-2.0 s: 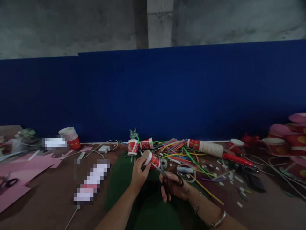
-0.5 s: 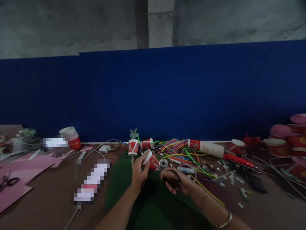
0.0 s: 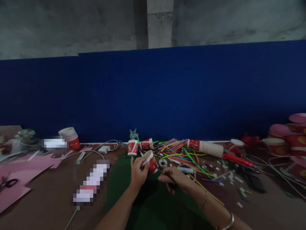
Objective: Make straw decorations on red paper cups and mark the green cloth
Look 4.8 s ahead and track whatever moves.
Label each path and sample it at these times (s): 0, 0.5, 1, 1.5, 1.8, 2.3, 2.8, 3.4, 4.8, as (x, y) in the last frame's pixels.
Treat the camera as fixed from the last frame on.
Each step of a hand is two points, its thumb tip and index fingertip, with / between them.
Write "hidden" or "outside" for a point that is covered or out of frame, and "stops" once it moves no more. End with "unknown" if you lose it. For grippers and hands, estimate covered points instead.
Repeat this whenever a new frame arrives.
right hand: (159, 178)/(163, 181) (162, 171)/(163, 181) (163, 170)/(163, 180) (163, 171)/(163, 181) (162, 172)/(163, 182) (160, 175)/(163, 182) (161, 170)/(163, 180) (158, 174)/(163, 182) (159, 172)/(160, 181)

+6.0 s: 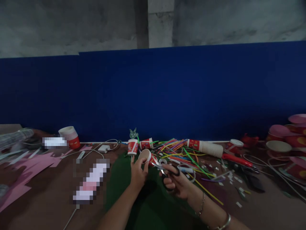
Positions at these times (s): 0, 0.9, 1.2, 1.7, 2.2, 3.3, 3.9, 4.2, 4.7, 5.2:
red paper cup: (148, 158) (150, 159) (149, 155) (147, 159) (151, 162) (150, 158) (148, 157) (148, 155) (162, 168) (150, 162)
black-handled scissors: (165, 172) (162, 176) (164, 176) (164, 176) (165, 171) (169, 167) (170, 168) (176, 161) (174, 160) (173, 161)
left hand: (147, 162)/(148, 162) (148, 163)/(149, 162) (147, 162)/(146, 158) (153, 163)/(138, 150) (155, 169)/(149, 153) (150, 164)/(145, 154) (147, 160)/(142, 153) (149, 162)/(141, 155) (162, 182)/(158, 163) (154, 168)/(148, 157)
right hand: (161, 167)/(160, 178) (156, 184)/(162, 181) (156, 180)/(161, 181) (160, 168)/(158, 177) (159, 175)/(163, 179) (164, 164)/(164, 171) (166, 177)/(169, 174) (166, 160)/(167, 162) (169, 167)/(167, 162) (166, 168)/(168, 163)

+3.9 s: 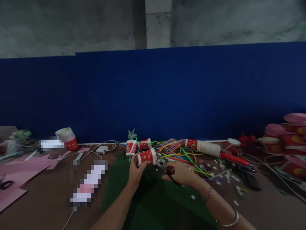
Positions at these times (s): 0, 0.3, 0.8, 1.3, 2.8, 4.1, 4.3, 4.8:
red paper cup: (147, 158) (146, 156) (160, 169) (148, 163) (141, 161) (156, 168) stops
black-handled scissors: (167, 169) (173, 161) (172, 159) (171, 160) (155, 182) stops
pale orange straw: hidden hidden hidden hidden hidden (166, 151) (166, 151) (162, 157)
left hand: (145, 161)/(140, 154) (147, 162)/(140, 156) (161, 182)/(157, 164) (152, 169)/(146, 158) (145, 163)/(140, 156) (157, 175)/(156, 160) stops
right hand: (164, 178)/(167, 175) (164, 160)/(166, 162) (167, 167)/(166, 162) (164, 169)/(167, 163) (150, 155)/(151, 151) (165, 149)/(163, 147) (164, 150)/(163, 148) (161, 150)/(161, 155)

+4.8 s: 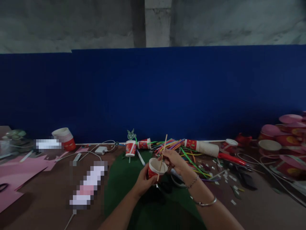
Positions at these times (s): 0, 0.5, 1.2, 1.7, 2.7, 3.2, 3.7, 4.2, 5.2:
red paper cup: (156, 170) (158, 170) (146, 162) (140, 160) (147, 163) (150, 166) stops
pale orange straw: (162, 158) (162, 169) (148, 163) (157, 189) (162, 170) (160, 170) (162, 171) (162, 173) (161, 170)
left hand: (157, 176)/(155, 161) (160, 180)/(158, 163) (154, 171)/(144, 157) (148, 163)/(139, 157) (155, 169)/(149, 159) (159, 175)/(154, 160) stops
right hand: (161, 151)/(161, 155) (160, 153)/(161, 160) (151, 180)/(155, 189) (157, 190)/(161, 196) (155, 167)/(150, 160) (157, 171)/(158, 174) (160, 173)/(159, 175) (157, 172)/(154, 174) (156, 172)/(154, 172)

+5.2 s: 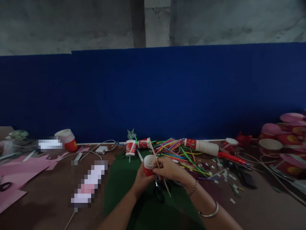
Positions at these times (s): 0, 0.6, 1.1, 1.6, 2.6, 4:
red paper cup: (150, 165) (153, 166) (159, 174) (158, 172) (147, 161) (139, 161)
pale orange straw: (160, 169) (169, 159) (165, 154) (161, 161) (161, 193) (170, 169)
left hand: (158, 174)/(153, 160) (160, 176)/(153, 160) (165, 188)/(158, 166) (164, 187)/(158, 165) (155, 170)/(147, 159) (143, 160)/(142, 156)
right hand: (156, 171)/(153, 171) (167, 154)/(163, 152) (161, 151)/(159, 151) (158, 154)/(158, 159) (154, 165)/(159, 169) (158, 163)/(152, 162)

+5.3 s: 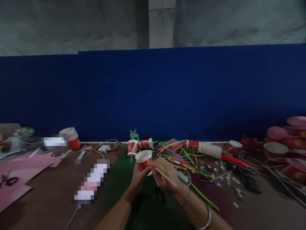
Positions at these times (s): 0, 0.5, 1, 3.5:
pale orange straw: (164, 174) (157, 191) (158, 205) (155, 201)
left hand: (150, 167)/(146, 158) (132, 157)/(141, 156) unknown
right hand: (153, 169)/(148, 166) (153, 181)/(140, 177) (152, 190)/(146, 188) (146, 180)/(144, 188)

